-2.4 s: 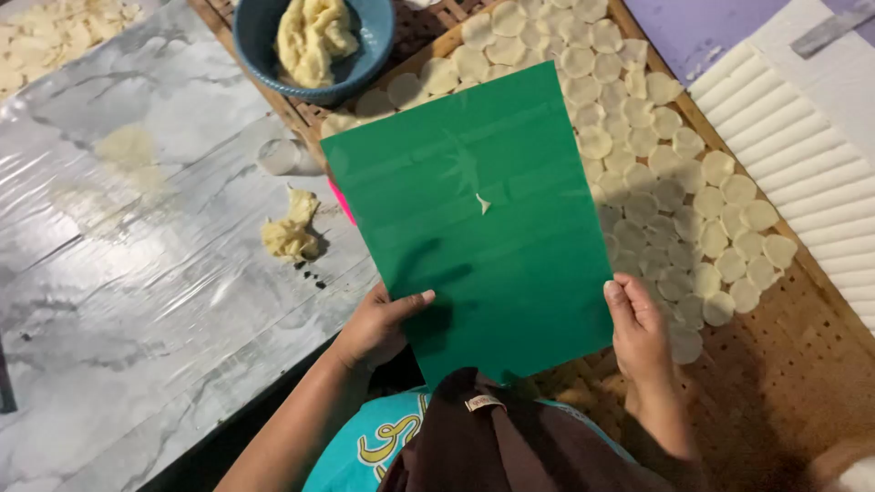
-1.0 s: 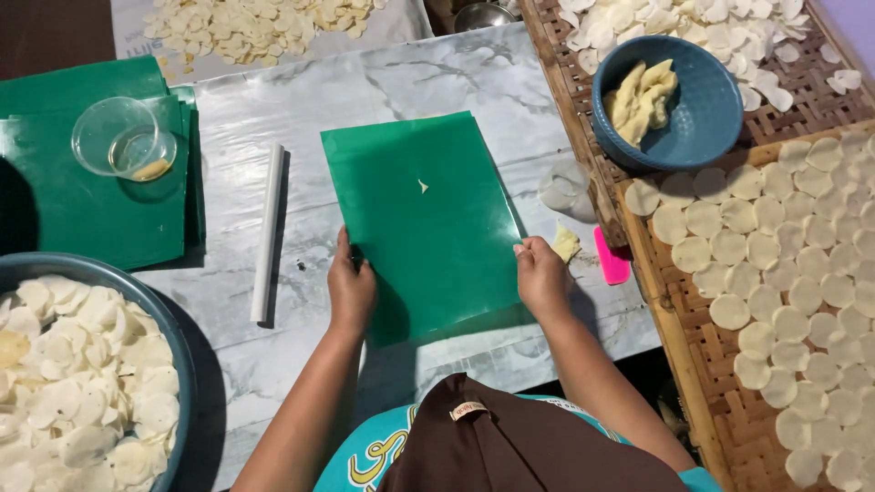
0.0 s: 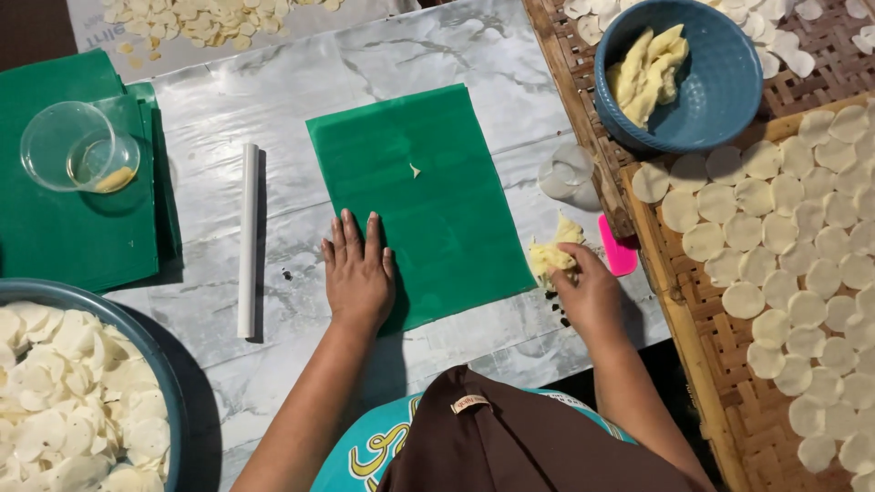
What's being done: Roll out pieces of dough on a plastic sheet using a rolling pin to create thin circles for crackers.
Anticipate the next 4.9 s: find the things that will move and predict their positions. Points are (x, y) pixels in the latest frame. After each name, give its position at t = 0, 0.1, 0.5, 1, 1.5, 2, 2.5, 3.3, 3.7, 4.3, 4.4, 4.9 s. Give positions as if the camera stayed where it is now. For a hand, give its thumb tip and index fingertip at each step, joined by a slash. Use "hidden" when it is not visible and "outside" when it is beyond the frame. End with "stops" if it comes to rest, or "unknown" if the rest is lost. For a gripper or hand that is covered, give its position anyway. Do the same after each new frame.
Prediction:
piece of yellow dough: (552, 256) (560, 253) (501, 242) (446, 170) (447, 233) (422, 189) (439, 209) (426, 210) (429, 220) (422, 212) stops
white rolling pin: (247, 241) (247, 241) (247, 241) (247, 241) (247, 241) (247, 241) (247, 241) (247, 241) (240, 240) (379, 233) (399, 230) (398, 198)
left hand: (389, 251)/(372, 217) (389, 251)/(372, 215) (385, 251)/(367, 216) (388, 263)/(370, 225) (379, 254)/(362, 216) (379, 253)/(362, 217) (378, 256)/(363, 220) (395, 284)/(366, 243) (260, 272)/(228, 245) (357, 256)/(365, 228) (374, 248)/(389, 225) (384, 189)/(371, 157)
right hand: (555, 274)/(559, 245) (567, 275)/(571, 246) (517, 262)/(515, 231) (337, 170)/(339, 118) (401, 270)/(412, 208) (372, 173)/(400, 121) (438, 226)/(410, 219) (425, 246)/(425, 186) (413, 252)/(442, 202) (563, 209)/(574, 190) (533, 200)/(533, 180) (425, 165)/(452, 182)

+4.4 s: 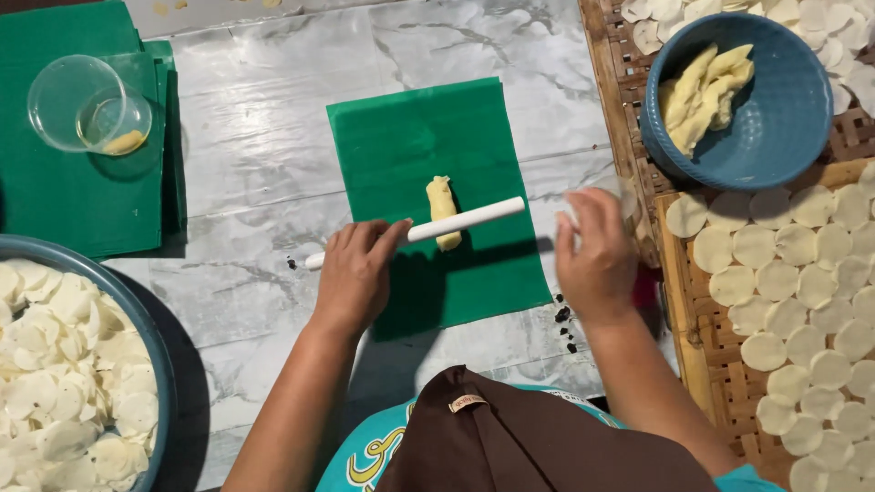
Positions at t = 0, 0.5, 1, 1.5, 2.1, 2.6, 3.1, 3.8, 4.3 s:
white rolling pin: (417, 232) (418, 194) (427, 174) (425, 180) (423, 160) (423, 181) (423, 183) (437, 219) (434, 224)
left hand: (389, 248)/(407, 226) (405, 187)/(395, 152) (403, 162)/(387, 117) (409, 189)/(391, 145) (394, 147)/(379, 93) (407, 206)/(389, 166) (408, 197)/(388, 154) (409, 202)/(389, 167) (398, 196)/(383, 160)
right hand: (560, 215)/(564, 195) (450, 165)/(477, 184) (466, 159)/(480, 126) (455, 200)/(466, 155) (447, 121)/(463, 88) (465, 203)/(486, 157) (454, 196)/(458, 154) (464, 191)/(478, 152) (454, 185)/(470, 145)

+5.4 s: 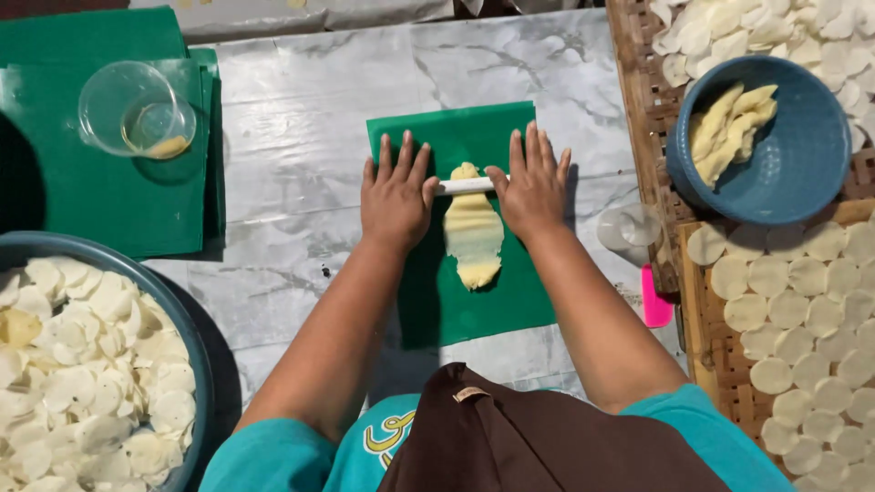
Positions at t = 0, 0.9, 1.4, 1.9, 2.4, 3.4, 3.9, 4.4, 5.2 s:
white rolling pin: (465, 186) (467, 187) (470, 209) (479, 173) (490, 142) (485, 177) (496, 122) (491, 126) (498, 189)
left hand: (436, 180)/(426, 147) (435, 187)/(431, 149) (441, 189)/(436, 151) (456, 121)/(445, 82) (471, 80)/(459, 42) (460, 123)/(460, 83) (476, 64)/(474, 27) (473, 73)/(467, 33) (487, 126)/(491, 82)
right hand: (488, 168)/(518, 134) (501, 183)/(519, 149) (500, 207)/(520, 218) (511, 139)/(536, 109) (530, 116)/(557, 91) (520, 214)/(525, 191) (531, 114)/(566, 100) (522, 124)/(559, 104) (520, 228)/(541, 199)

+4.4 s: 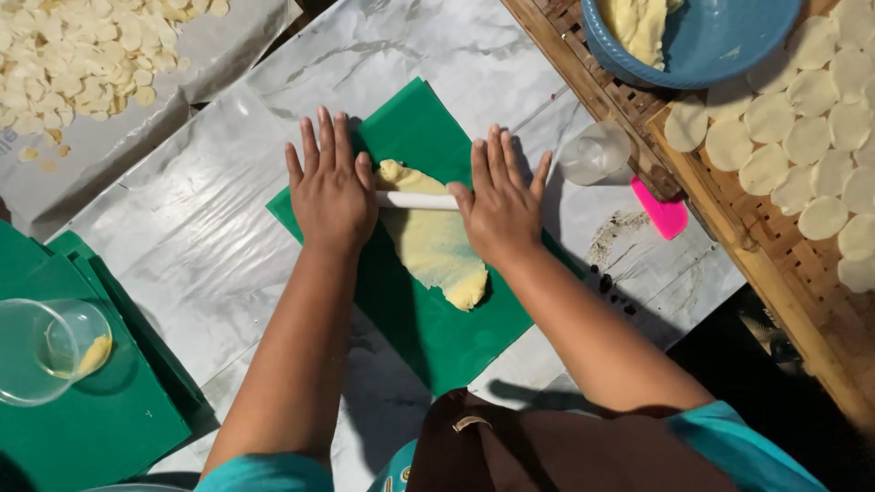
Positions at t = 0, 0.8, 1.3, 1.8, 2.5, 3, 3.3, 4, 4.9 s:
white rolling pin: (417, 201) (457, 271) (471, 281) (473, 277) (487, 283) (485, 275) (479, 288) (491, 312) (487, 286)
left hand: (367, 158)/(339, 116) (413, 217)/(391, 166) (436, 218)/(412, 171) (434, 216)/(403, 172) (441, 252)/(422, 205) (433, 259)/(418, 201) (439, 250)/(420, 201) (450, 325)/(445, 299) (436, 308)/(394, 284)
right hand: (448, 185)/(477, 141) (501, 295)/(508, 258) (511, 257)/(531, 220) (504, 247)/(530, 206) (519, 309)/(536, 268) (513, 288)/(534, 248) (508, 278)/(536, 237) (538, 324)/(534, 305) (512, 300)/(519, 242)

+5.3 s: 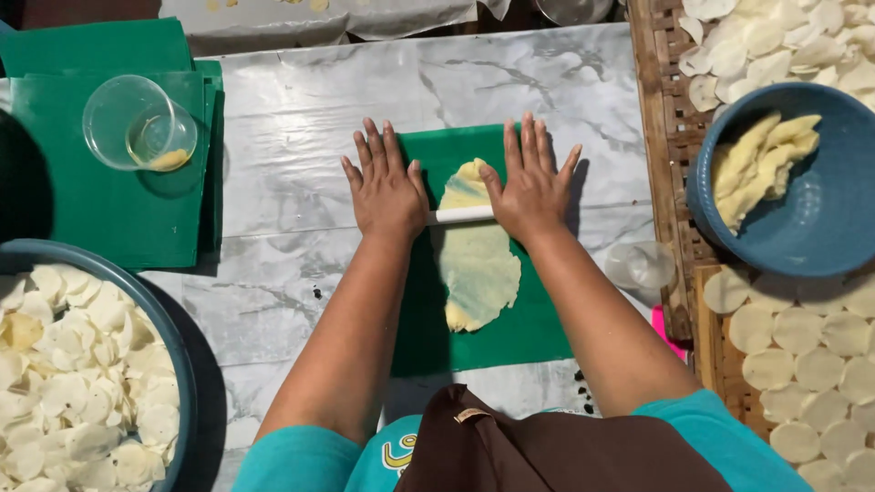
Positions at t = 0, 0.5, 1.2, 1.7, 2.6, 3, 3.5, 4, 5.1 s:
white rolling pin: (463, 215) (463, 243) (449, 201) (458, 247) (453, 159) (451, 186) (465, 200) (462, 166) (453, 179)
left hand: (418, 163)/(387, 127) (416, 226)/(395, 184) (411, 128)/(376, 91) (417, 258)/(419, 229) (414, 131)/(390, 97) (404, 201)/(410, 179) (405, 209)/(419, 190) (427, 158)/(422, 126) (421, 194)/(427, 173)
right hand: (480, 168)/(508, 123) (488, 247)/(508, 199) (466, 127)/(501, 78) (498, 264)/(495, 229) (469, 135)/(502, 95) (489, 157)/(493, 135) (504, 176)/(514, 185) (492, 133)/(512, 100) (471, 169)/(470, 147)

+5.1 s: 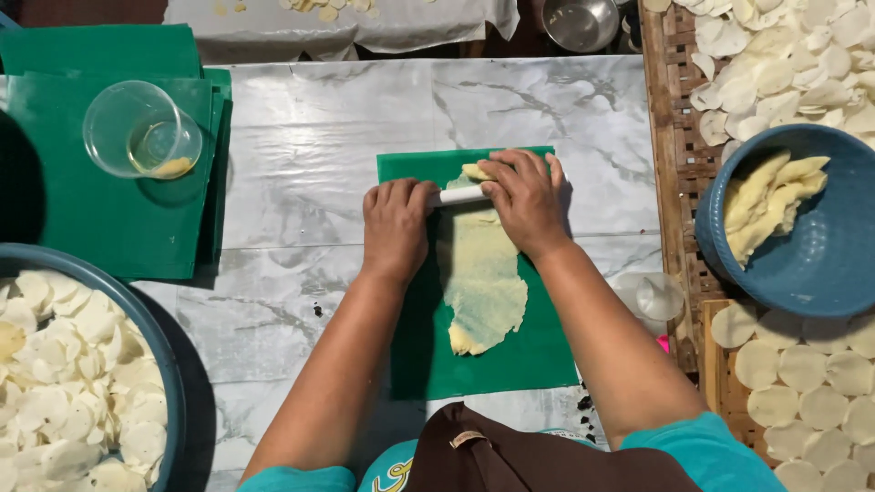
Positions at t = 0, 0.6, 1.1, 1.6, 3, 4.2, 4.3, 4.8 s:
white rolling pin: (462, 195) (484, 194) (483, 193) (489, 179) (469, 155) (479, 236) (477, 239) (485, 278)
left hand: (430, 209)/(436, 189) (441, 200)/(452, 174) (440, 196)/(451, 164) (446, 185)/(457, 155) (428, 112)/(410, 71) (425, 219)/(404, 184) (417, 183)/(395, 144) (435, 279)/(419, 241)
right hand: (481, 187)/(480, 166) (518, 201)/(519, 166) (507, 207)/(515, 175) (514, 194)/(524, 156) (491, 116)/(519, 75) (520, 204)/(534, 177) (527, 175)/(545, 141) (524, 272)/(541, 235)

